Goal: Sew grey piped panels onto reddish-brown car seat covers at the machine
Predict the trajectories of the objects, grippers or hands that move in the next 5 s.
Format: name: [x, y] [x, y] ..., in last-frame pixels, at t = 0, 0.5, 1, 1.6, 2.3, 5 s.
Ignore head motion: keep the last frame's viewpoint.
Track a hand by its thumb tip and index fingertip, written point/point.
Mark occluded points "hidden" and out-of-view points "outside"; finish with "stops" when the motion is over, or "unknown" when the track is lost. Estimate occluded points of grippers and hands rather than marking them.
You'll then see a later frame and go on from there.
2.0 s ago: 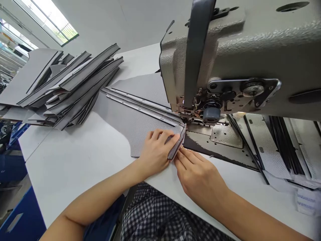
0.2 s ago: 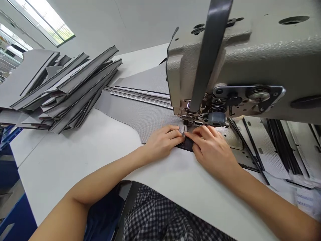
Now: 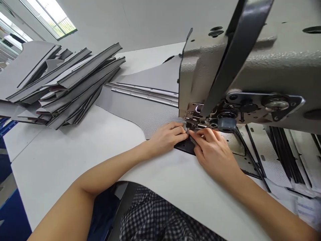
reddish-brown seat cover with grey backing: [148, 99] [149, 95] [149, 95] [119, 140] [100, 203] [123, 147]
left hand: [178, 135]/[186, 137] [177, 127]/[186, 132] [168, 102]/[172, 98] [142, 137]/[134, 123] [132, 140]/[133, 133] [71, 169]/[83, 157]
right hand: [199, 143]/[189, 132] [199, 142]/[189, 135] [200, 141]/[194, 144] [192, 152]/[188, 146] [172, 183]/[174, 175] unknown

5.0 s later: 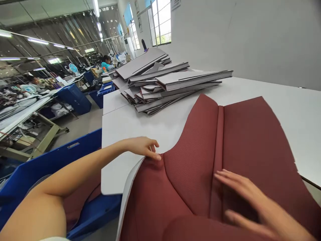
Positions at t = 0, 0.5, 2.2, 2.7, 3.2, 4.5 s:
reddish-brown seat cover with grey backing: [211, 177] [207, 178] hidden hidden hidden [255, 181]

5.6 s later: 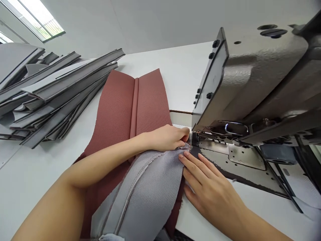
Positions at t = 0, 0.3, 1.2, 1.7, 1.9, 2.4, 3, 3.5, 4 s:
reddish-brown seat cover with grey backing: [128, 137] [128, 134] [129, 141] [126, 140] [127, 139] [132, 140] [135, 141] [136, 143] [130, 154]
grey piped panel: [143, 194] [145, 195] [148, 197] [145, 195] [145, 195] [155, 192] [161, 195] [162, 191] [162, 184]
left hand: [185, 144]/[184, 144] [185, 142]/[184, 144] [170, 156]/[186, 152] [168, 156]/[187, 151] [167, 155]/[187, 151] [177, 150]/[193, 145] [183, 147]/[197, 142] [188, 151]/[195, 144] [176, 197]/[194, 172]
right hand: [183, 182]/[179, 169] [190, 173]/[180, 167] [191, 172]/[181, 167] [190, 172]/[180, 167] [191, 172]/[181, 167] [199, 164]/[188, 161] [204, 161]/[195, 161] [204, 159]/[195, 159] [196, 234]/[184, 216]

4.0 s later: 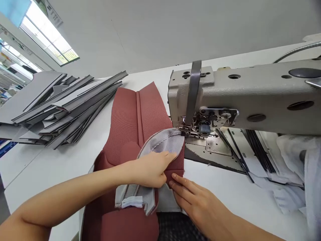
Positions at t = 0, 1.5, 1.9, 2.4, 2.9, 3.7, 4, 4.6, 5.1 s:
reddish-brown seat cover with grey backing: [131, 151] [136, 146] [136, 147] [139, 142] [141, 135] [139, 137] [136, 139] [138, 136] [140, 135]
grey piped panel: [153, 164] [160, 150] [162, 150] [163, 145] [163, 139] [165, 138] [159, 135] [158, 139] [162, 140]
left hand: [163, 174]/[178, 158] [170, 156]/[175, 152] [173, 157]/[177, 158] [176, 153]/[179, 157] [185, 160]/[187, 150] [166, 148]/[170, 151] [168, 143]/[171, 142] [170, 153]/[174, 154] [174, 158]/[182, 157]
right hand: [179, 203]/[171, 192] [185, 153]/[181, 152] [183, 171]/[177, 159] [182, 168]/[176, 162] [183, 163]/[177, 156] [171, 189]/[162, 173] [171, 189]/[162, 174] [172, 188]/[163, 175] [177, 179]/[167, 172]

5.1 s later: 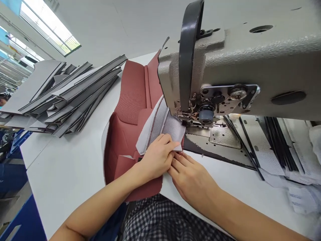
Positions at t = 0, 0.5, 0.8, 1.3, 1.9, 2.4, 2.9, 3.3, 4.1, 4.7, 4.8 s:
reddish-brown seat cover with grey backing: [134, 124] [136, 120] [138, 117] [141, 112] [142, 110] [141, 111] [143, 106] [144, 105] [143, 106] [123, 132] [114, 141]
grey piped panel: [160, 129] [161, 125] [161, 119] [162, 113] [163, 109] [164, 106] [166, 99] [167, 95] [167, 96] [150, 129] [144, 138]
left hand: [171, 148]/[180, 147] [175, 142]/[185, 143] [173, 136]/[184, 139] [179, 132]/[186, 136] [176, 134]/[180, 140] [176, 134]/[179, 143] [176, 126]/[181, 132] [176, 120]/[182, 125] [176, 121]/[180, 119] [161, 158]/[162, 156] [158, 163]/[161, 159]
right hand: [173, 171]/[163, 163] [174, 166]/[165, 154] [172, 162]/[164, 148] [178, 159]/[169, 156] [189, 137]/[181, 135] [186, 138]/[180, 139] [193, 136]/[182, 131] [193, 136]/[183, 132] [196, 136]/[187, 139] [170, 158]/[162, 144] [160, 161]/[153, 156]

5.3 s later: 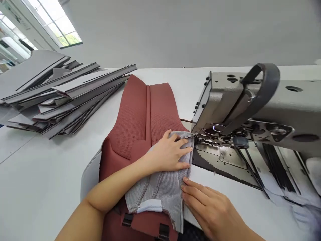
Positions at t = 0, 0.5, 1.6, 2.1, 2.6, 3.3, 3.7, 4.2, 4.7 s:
reddish-brown seat cover with grey backing: [138, 147] [135, 151] [145, 133] [143, 133] [138, 154] [137, 153] [137, 153] [137, 151] [141, 149]
grey piped panel: [161, 179] [158, 185] [170, 170] [169, 169] [166, 172] [167, 172] [166, 172] [162, 179] [167, 176]
white strip with black plastic edge: hidden hidden hidden hidden hidden [192, 159] [190, 161] [188, 164] [191, 162]
left hand: [190, 166]/[192, 150] [187, 177]/[189, 162] [192, 182]/[196, 169] [191, 181]/[195, 168] [190, 204]/[189, 180] [187, 183]/[185, 178] [185, 184]/[185, 179] [189, 160]/[192, 152] [193, 156]/[194, 150]

